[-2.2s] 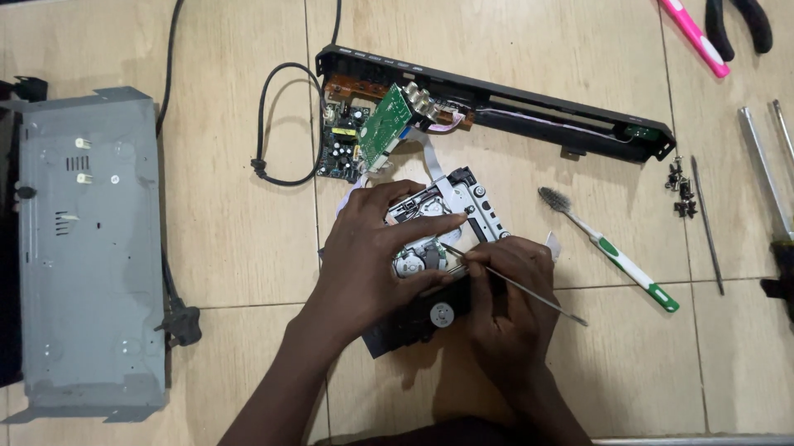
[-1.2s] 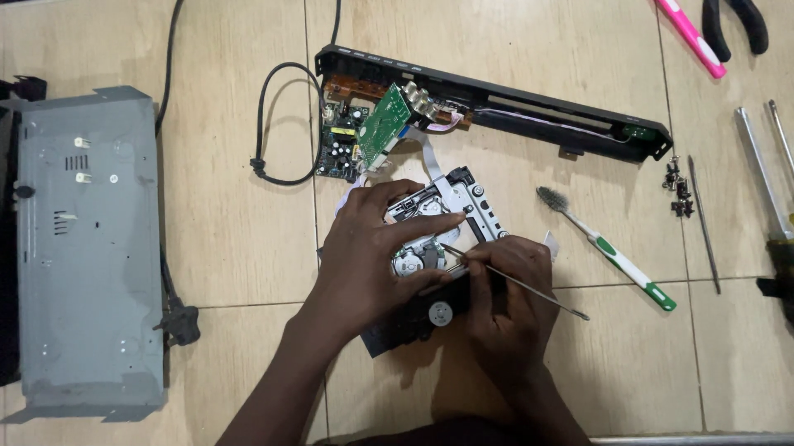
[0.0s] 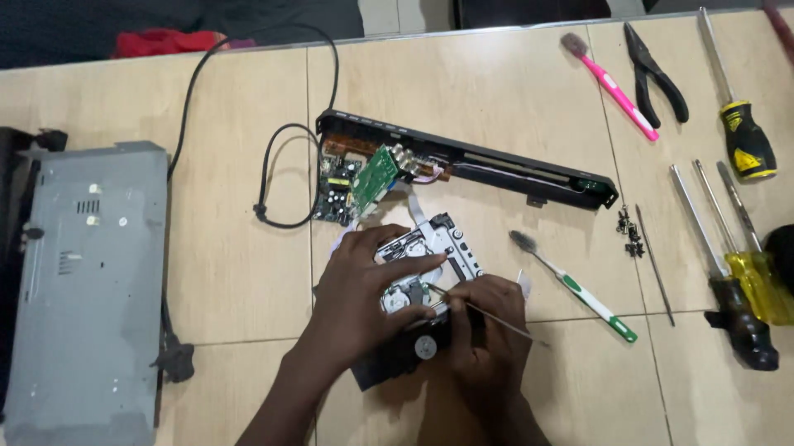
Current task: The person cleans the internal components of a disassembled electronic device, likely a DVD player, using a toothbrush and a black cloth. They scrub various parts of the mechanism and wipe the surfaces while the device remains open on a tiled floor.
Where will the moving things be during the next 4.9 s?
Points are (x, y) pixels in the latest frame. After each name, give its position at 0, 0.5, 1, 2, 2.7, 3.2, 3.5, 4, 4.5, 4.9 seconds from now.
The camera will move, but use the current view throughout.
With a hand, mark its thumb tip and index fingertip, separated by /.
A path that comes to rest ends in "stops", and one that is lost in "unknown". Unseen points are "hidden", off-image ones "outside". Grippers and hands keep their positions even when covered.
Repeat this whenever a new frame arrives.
thin metal pick tool: (489, 315) (490, 318) (491, 318) (493, 316) (497, 316) (598, 322) (615, 273) (600, 278) stops
green and white toothbrush: (573, 285) (573, 285) (573, 285) (573, 285) (573, 285) (573, 285) (573, 285) (563, 286) (488, 327) (469, 344)
right hand: (462, 297)/(448, 300) (460, 301)/(450, 303) (462, 301)/(450, 301) (463, 297)/(454, 297) (464, 292)/(458, 292) (560, 295)/(543, 294) (628, 292)/(624, 277) (580, 310)/(585, 293) (498, 348)/(498, 341) (495, 363)/(491, 360)

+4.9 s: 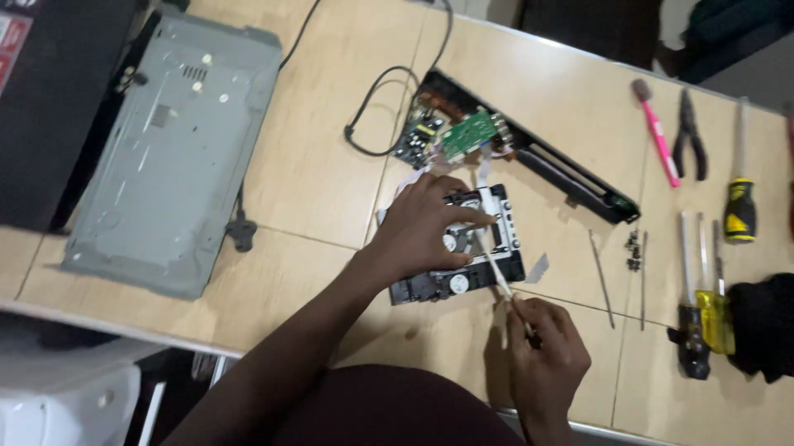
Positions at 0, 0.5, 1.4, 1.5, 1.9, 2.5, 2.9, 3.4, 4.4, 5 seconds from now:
green and white toothbrush: (504, 286) (503, 284) (509, 279) (504, 276) (509, 284) (582, 303) stops
black cloth: (762, 325) (762, 325) (762, 325) (762, 325) (762, 325) (762, 325) (762, 325) outside (531, 363) (517, 375)
left hand: (470, 259)/(493, 224) (472, 260)/(494, 220) (469, 259)/(494, 219) (468, 260)/(494, 220) (468, 259)/(495, 220) (468, 262)/(494, 222) (472, 255)/(492, 214) (706, 358)/(765, 342) (529, 361)/(553, 364) (520, 359)/(514, 339)
right hand: (515, 308)/(514, 304) (508, 303)/(511, 294) (520, 300)/(520, 291) (516, 298)/(516, 291) (524, 307)/(521, 299) (597, 325)/(607, 316) (757, 338)/(780, 343) outside (561, 377)/(527, 352) (505, 400)/(504, 393)

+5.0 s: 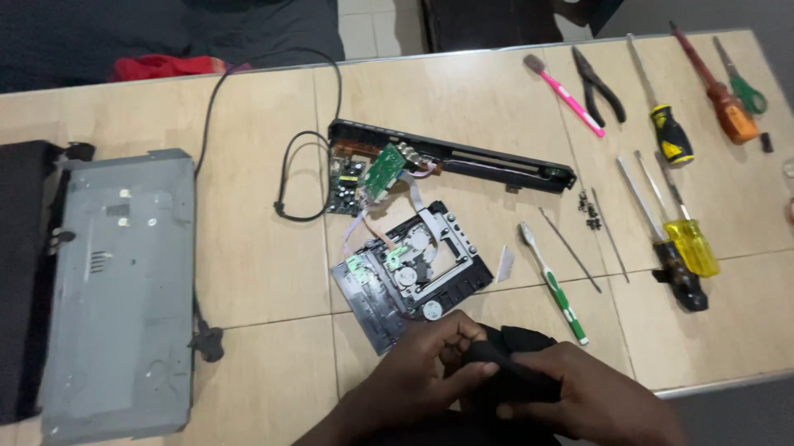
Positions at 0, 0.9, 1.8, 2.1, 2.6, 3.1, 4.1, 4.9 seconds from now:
black cloth: (511, 378) (542, 352) (557, 337) (558, 332) (553, 324) (552, 323) (551, 324) (556, 319)
left hand: (492, 369)/(482, 348) (435, 391)/(455, 386) (426, 275)/(422, 268) (422, 259)/(411, 253) (426, 265)/(414, 255) (428, 272)/(418, 259) stops
right hand: (502, 411)/(501, 403) (570, 333)/(567, 301) (433, 282)/(429, 269) (439, 259)/(441, 249) (433, 259)/(430, 246) (431, 254)/(430, 246) (431, 253)/(428, 245) (449, 259)/(447, 252)

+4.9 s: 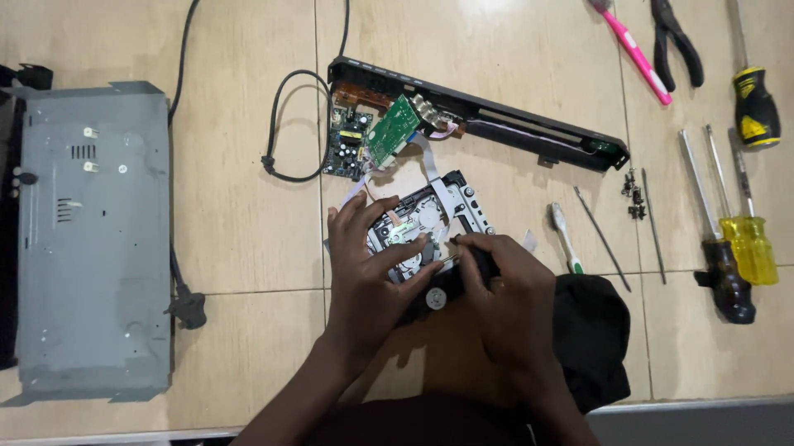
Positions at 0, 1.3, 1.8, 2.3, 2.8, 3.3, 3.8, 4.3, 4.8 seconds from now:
green and white toothbrush: (577, 266) (577, 266) (577, 266) (577, 266) (577, 266) (577, 266) (577, 266) (563, 253) (559, 214)
black cloth: (583, 341) (581, 345) (595, 361) (575, 378) (720, 412) outside outside stops
DVD drive mechanism: (416, 245) (414, 246) (417, 251) (415, 264) (415, 264) (415, 264) (415, 264) (409, 262) (415, 258)
left hand: (438, 262)/(426, 248) (435, 259)/(429, 251) (437, 262)/(431, 252) (456, 290)/(458, 283) (525, 409)/(551, 380) (503, 408)/(529, 385) (467, 339)/(449, 306) (448, 337)/(432, 303) (454, 332)/(421, 283)
right hand: (461, 249)/(460, 239) (446, 244)/(443, 237) (449, 247)/(446, 243) (555, 318)/(553, 304) (644, 385)/(646, 330) outside (561, 299)/(587, 284) (555, 267)/(580, 249) (512, 270)/(527, 247)

